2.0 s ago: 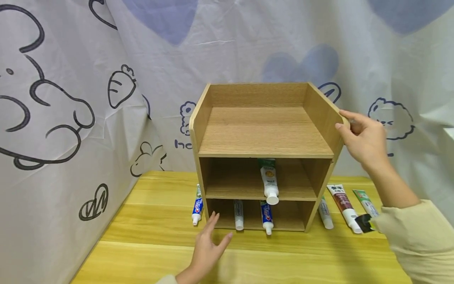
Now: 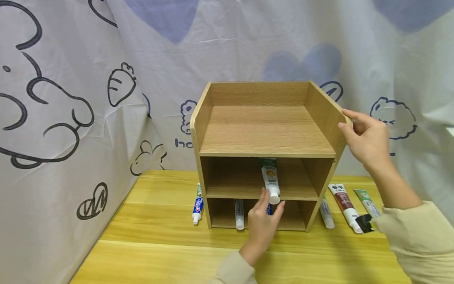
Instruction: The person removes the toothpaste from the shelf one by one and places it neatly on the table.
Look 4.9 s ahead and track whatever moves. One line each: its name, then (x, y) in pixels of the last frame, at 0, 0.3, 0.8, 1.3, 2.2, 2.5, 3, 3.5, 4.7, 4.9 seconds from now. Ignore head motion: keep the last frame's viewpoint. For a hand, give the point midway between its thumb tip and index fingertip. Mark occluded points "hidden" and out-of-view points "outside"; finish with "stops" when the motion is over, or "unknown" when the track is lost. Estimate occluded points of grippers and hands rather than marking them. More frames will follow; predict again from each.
large white toothpaste tube with dark green end and orange logo: (270, 177) (270, 177) (270, 179) (270, 182) (268, 183) (266, 185) (263, 187) (259, 192) (248, 221) (246, 229)
left hand: (273, 193) (272, 192) (270, 190) (266, 194) (259, 194) (252, 194) (244, 194) (235, 198) (219, 217) (218, 221)

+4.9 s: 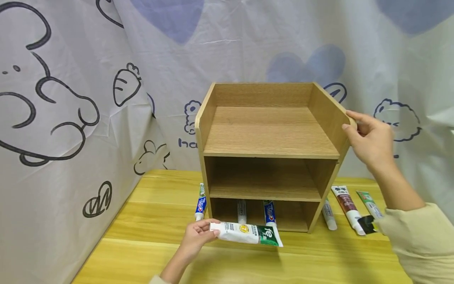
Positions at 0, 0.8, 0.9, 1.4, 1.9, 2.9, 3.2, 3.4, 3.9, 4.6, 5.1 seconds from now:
large white toothpaste tube with dark green end and orange logo: (246, 233) (221, 242) (218, 242) (195, 244) (178, 240) (160, 217) (161, 207) (164, 202) (168, 201) (177, 197) (184, 197)
left hand: (218, 224) (199, 228) (196, 227) (176, 231) (158, 229) (144, 213) (148, 205) (152, 200) (158, 198) (170, 197) (178, 202)

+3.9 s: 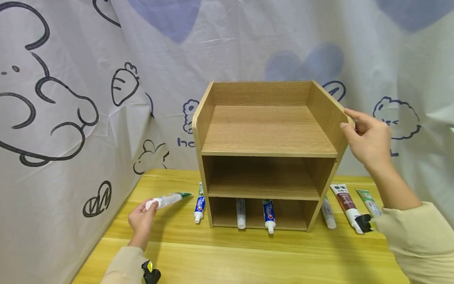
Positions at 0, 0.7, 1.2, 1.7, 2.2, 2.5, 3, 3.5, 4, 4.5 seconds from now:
large white toothpaste tube with dark green end and orange logo: (168, 200) (177, 196) (184, 196) (187, 199) stops
left hand: (158, 197) (170, 196) (177, 201) (183, 208) (187, 207) (183, 201) (190, 206) (199, 214) (210, 219) (223, 225)

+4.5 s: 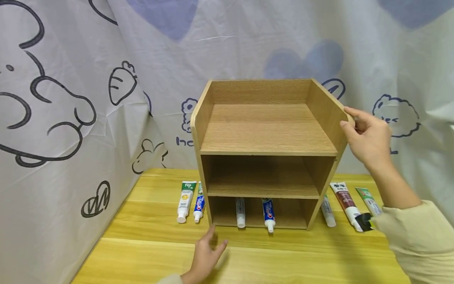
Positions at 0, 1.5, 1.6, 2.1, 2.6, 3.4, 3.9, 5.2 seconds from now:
slim white toothpaste tube with light green end: (240, 209) (240, 209) (240, 209) (241, 209) (241, 210) (236, 216) (236, 215) (230, 218)
left hand: (220, 227) (242, 220) (242, 219) (242, 219) (240, 220) (233, 225) (231, 222) (217, 221)

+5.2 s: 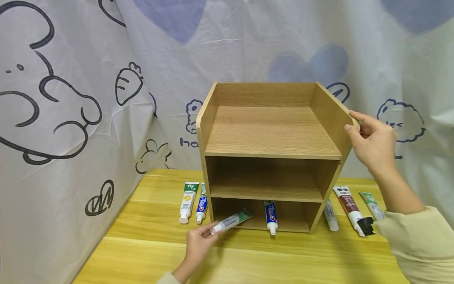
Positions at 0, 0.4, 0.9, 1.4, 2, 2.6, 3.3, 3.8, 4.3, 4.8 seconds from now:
slim white toothpaste tube with light green end: (231, 222) (225, 228) (221, 227) (213, 225) (189, 227) (167, 219) (160, 216) (162, 214) (163, 209) (159, 205)
left hand: (218, 224) (208, 225) (201, 222) (194, 218) (169, 221) (145, 219) (141, 216) (147, 214) (149, 209) (151, 204)

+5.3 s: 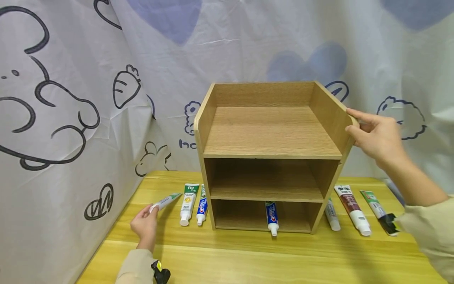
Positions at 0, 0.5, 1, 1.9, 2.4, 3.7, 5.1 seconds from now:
left hand: (157, 202) (161, 204) (164, 209) (165, 211) (170, 209) (207, 232) (248, 239)

